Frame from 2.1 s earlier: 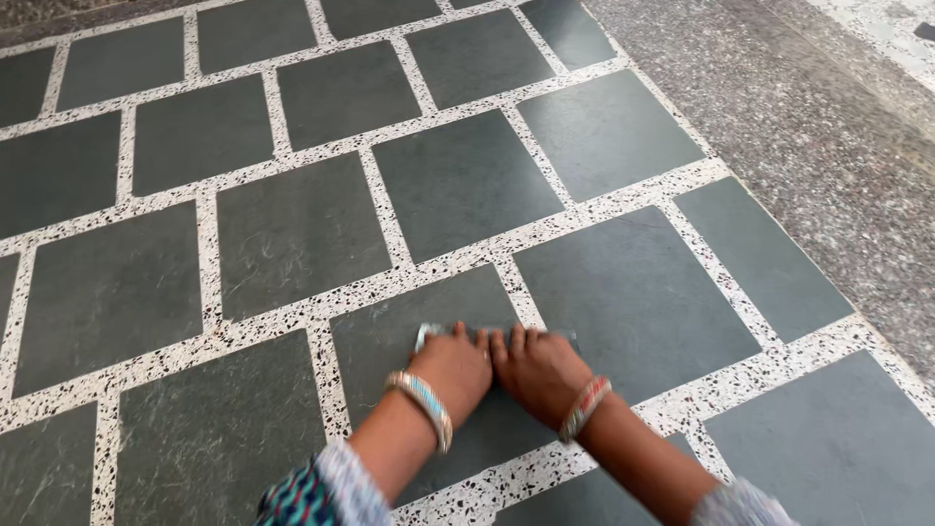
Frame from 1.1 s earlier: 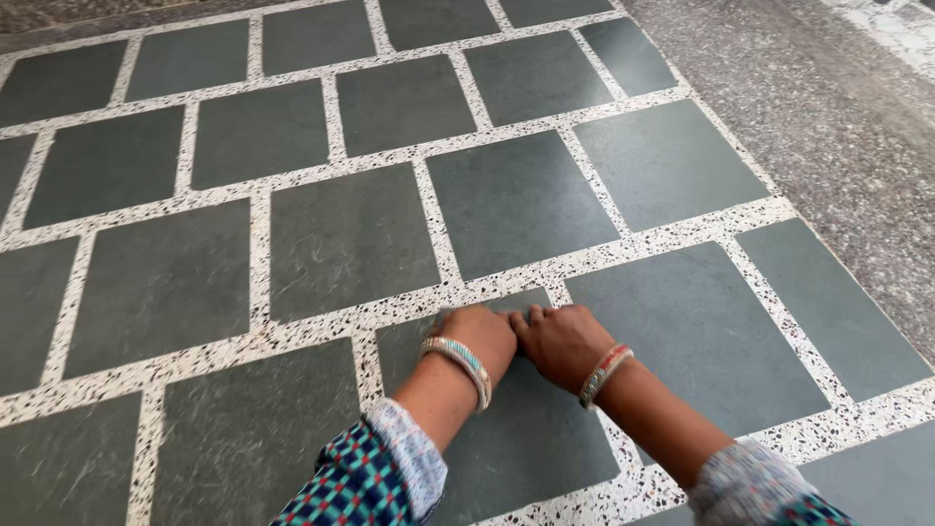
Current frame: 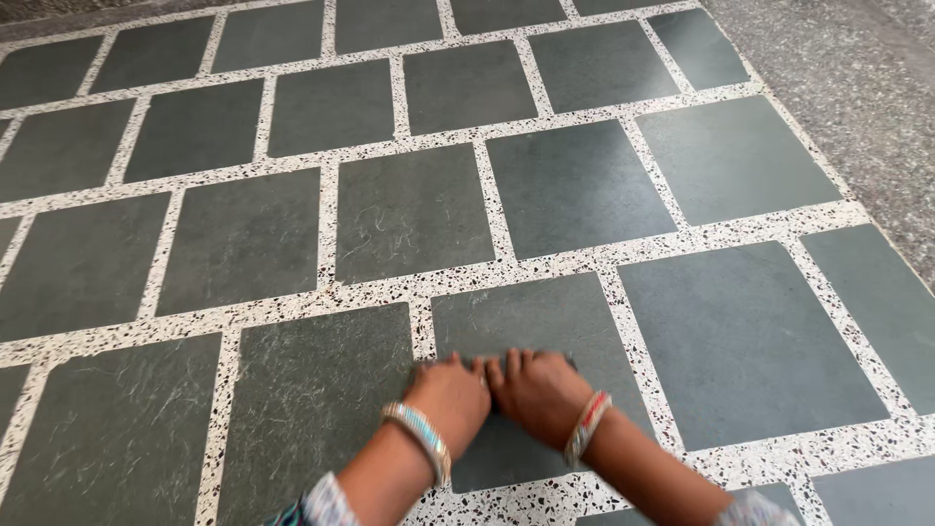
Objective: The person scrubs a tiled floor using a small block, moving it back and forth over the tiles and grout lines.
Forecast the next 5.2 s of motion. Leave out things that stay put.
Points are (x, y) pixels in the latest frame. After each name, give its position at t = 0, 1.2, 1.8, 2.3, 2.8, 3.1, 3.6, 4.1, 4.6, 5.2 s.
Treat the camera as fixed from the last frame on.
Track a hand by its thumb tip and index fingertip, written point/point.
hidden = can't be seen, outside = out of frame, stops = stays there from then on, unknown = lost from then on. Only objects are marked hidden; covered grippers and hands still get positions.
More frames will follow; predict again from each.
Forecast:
flat gray metal scraper: (489, 373) (450, 436) (453, 334) (486, 368) (468, 303) (479, 295) (484, 283) (522, 292) (562, 301) (620, 308)
left hand: (465, 396)/(471, 367) (416, 465)/(436, 419) (418, 357)/(433, 329) (461, 392)/(473, 359) (452, 326)/(452, 315) (455, 321)/(454, 326) (460, 312)/(455, 315) (490, 322)/(498, 306) (527, 334)/(546, 302) (596, 337)/(602, 322)
right hand: (509, 391)/(495, 355) (466, 463)/(451, 416) (462, 349)/(446, 314) (503, 385)/(487, 349) (489, 314)/(488, 305) (496, 312)/(497, 298) (491, 297)/(496, 296) (530, 306)/(520, 284) (577, 320)/(574, 298) (643, 328)/(643, 303)

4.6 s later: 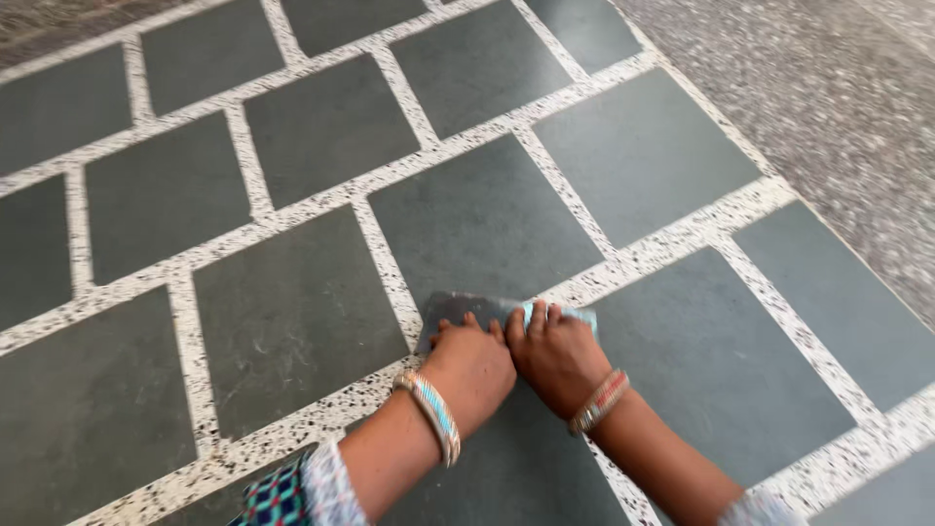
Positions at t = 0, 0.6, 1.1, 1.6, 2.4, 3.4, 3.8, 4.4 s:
flat gray metal scraper: (505, 324) (569, 319) (589, 355) (606, 292) (567, 290) (544, 298) (540, 294) (521, 297)
left hand: (474, 373)/(488, 327) (550, 360)/(553, 338) (565, 397)/(577, 357) (584, 324)/(584, 309) (546, 314)/(559, 282) (520, 328)/(524, 286) (507, 332)/(524, 290) (489, 346)/(504, 303)
right hand: (526, 344)/(518, 318) (597, 338)/(592, 309) (606, 380)/(606, 359) (626, 302)/(624, 286) (589, 313)/(591, 288) (566, 322)/(559, 287) (560, 328)/(558, 293) (543, 325)/(535, 289)

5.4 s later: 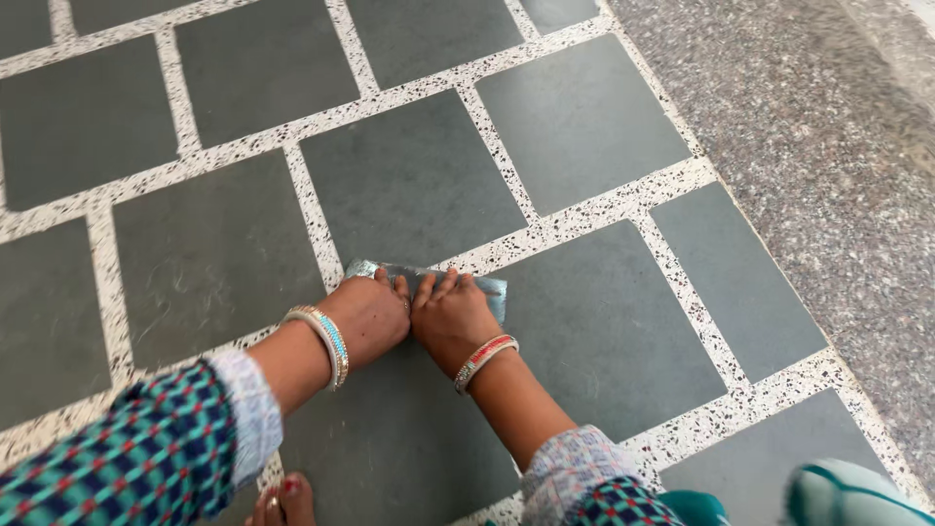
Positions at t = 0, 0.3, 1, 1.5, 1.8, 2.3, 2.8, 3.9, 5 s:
flat gray metal scraper: (424, 289) (420, 266) (405, 225) (397, 230) (387, 247) (380, 230) (374, 285) (339, 271) (316, 278)
left hand: (373, 319)/(397, 289) (375, 289)/(398, 257) (380, 247)/(378, 253) (362, 250)/(381, 218) (353, 262)/(362, 249) (349, 246)/(361, 214) (333, 319)/(349, 282) (296, 302)/(313, 268) (285, 305)/(293, 270)
right hand: (432, 311)/(404, 273) (432, 288)/(431, 251) (416, 244)/(421, 219) (412, 251)/(413, 216) (412, 268)/(411, 238) (405, 244)/(404, 219) (397, 300)/(389, 262) (358, 281)/(353, 246) (340, 291)/(331, 258)

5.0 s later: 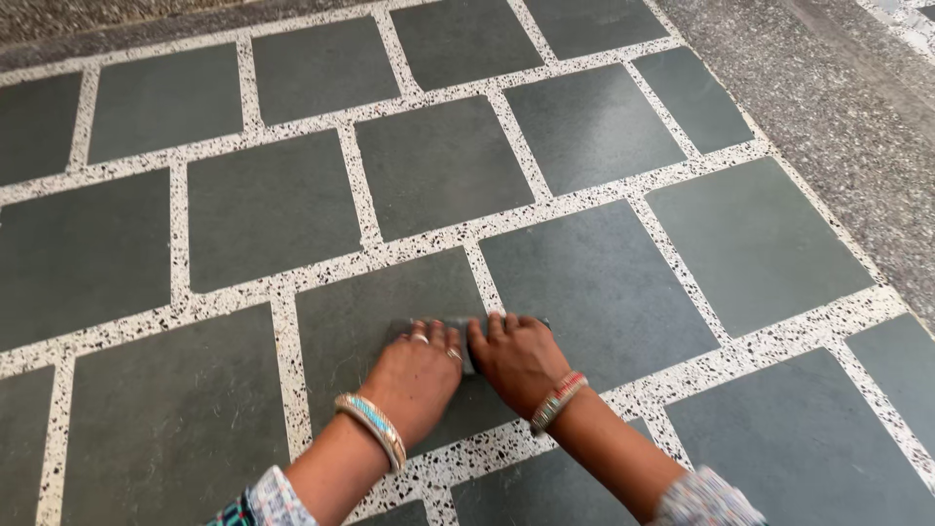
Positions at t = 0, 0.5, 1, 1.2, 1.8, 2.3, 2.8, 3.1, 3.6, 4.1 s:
flat gray metal scraper: (467, 339) (482, 352) (485, 358) (483, 364) (472, 305) (465, 301) (467, 291) (467, 277) (499, 215) (493, 269)
left hand: (440, 365)/(445, 330) (460, 386)/(469, 347) (462, 400)/(464, 372) (470, 408)/(468, 358) (463, 335)/(456, 315) (440, 329)/(430, 331) (441, 330)/(447, 312) (436, 316)/(445, 297) (474, 242)/(472, 233) (472, 300)/(485, 274)
right hand: (491, 353)/(481, 319) (500, 369)/(496, 339) (502, 376)/(503, 364) (506, 383)/(498, 345) (486, 320)/(487, 308) (481, 315)/(472, 305) (479, 306)/(468, 282) (478, 292)/(462, 266) (517, 232)/(518, 216) (508, 290)/(507, 257)

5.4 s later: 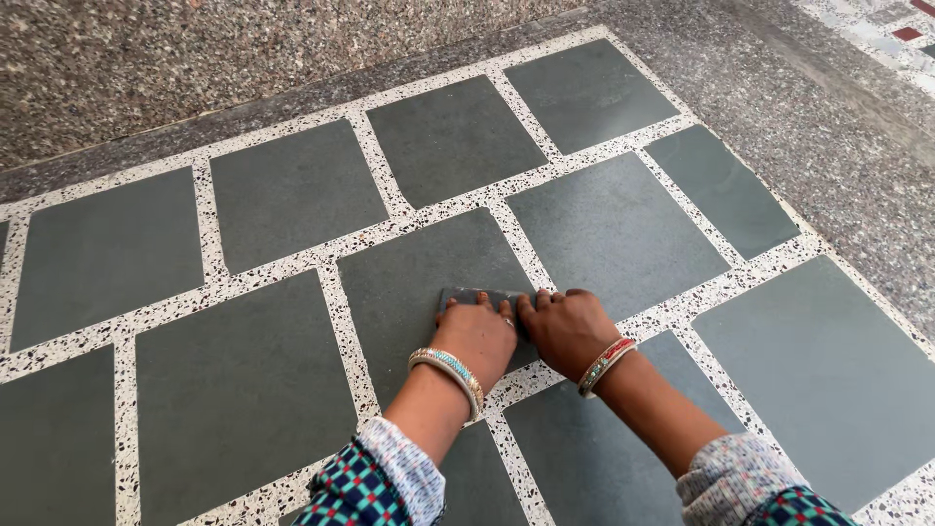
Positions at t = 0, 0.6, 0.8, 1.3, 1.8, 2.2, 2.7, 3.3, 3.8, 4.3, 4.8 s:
flat gray metal scraper: (516, 311) (548, 337) (545, 305) (544, 383) (520, 305) (494, 391) (487, 316) (466, 378) (486, 274) (568, 351) (585, 297)
left hand: (493, 336)/(500, 303) (527, 372)/(534, 334) (520, 332)/(527, 302) (519, 423)/(528, 373) (497, 328)/(507, 294) (462, 430)/(476, 383) (463, 342)/(473, 307) (444, 416)/(455, 375) (466, 304)/(465, 282) (545, 383)/(562, 343) (555, 317)/(558, 304)
right hand: (536, 323)/(529, 301) (570, 355)/(563, 329) (565, 310)/(560, 299) (566, 402)/(556, 367) (542, 318)/(541, 305) (513, 409)/(507, 375) (509, 331)/(506, 315) (489, 394)/(482, 362) (509, 290)/(497, 267) (591, 384)/(584, 347) (610, 310)/(602, 285)

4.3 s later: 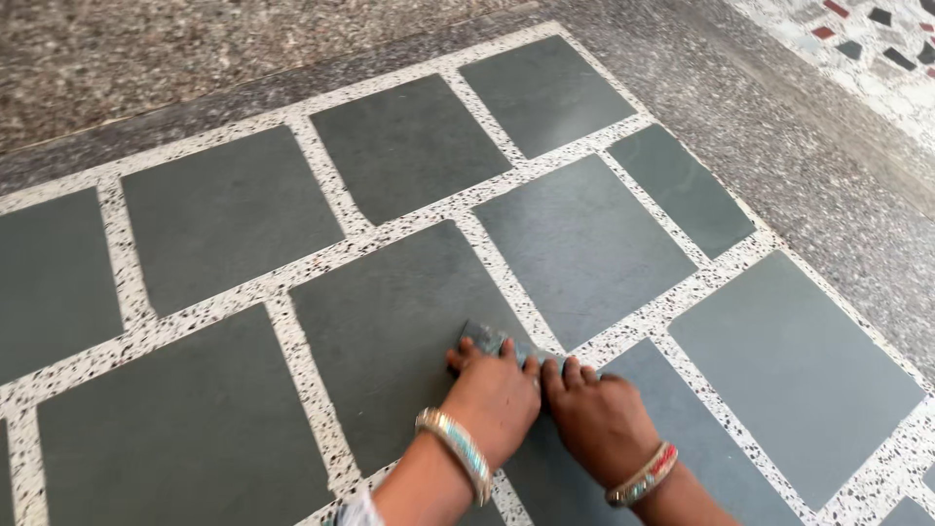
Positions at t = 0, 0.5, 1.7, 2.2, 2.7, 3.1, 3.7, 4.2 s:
flat gray metal scraper: (535, 365) (547, 307) (588, 342) (598, 329) (642, 348) (734, 375) (809, 326) outside
left hand: (513, 401)/(527, 356) (518, 330)/(519, 315) (560, 370)/(559, 339) (558, 353)/(579, 324) (603, 362)/(606, 351) (683, 387)/(709, 362) (760, 330)/(746, 323) (927, 439)/(907, 423)
right hand: (560, 398)/(550, 361) (573, 320)/(562, 293) (613, 369)/(608, 340) (618, 352)/(612, 319) (660, 373)/(658, 351) (759, 404)/(759, 368) (821, 353)/(822, 331) outside

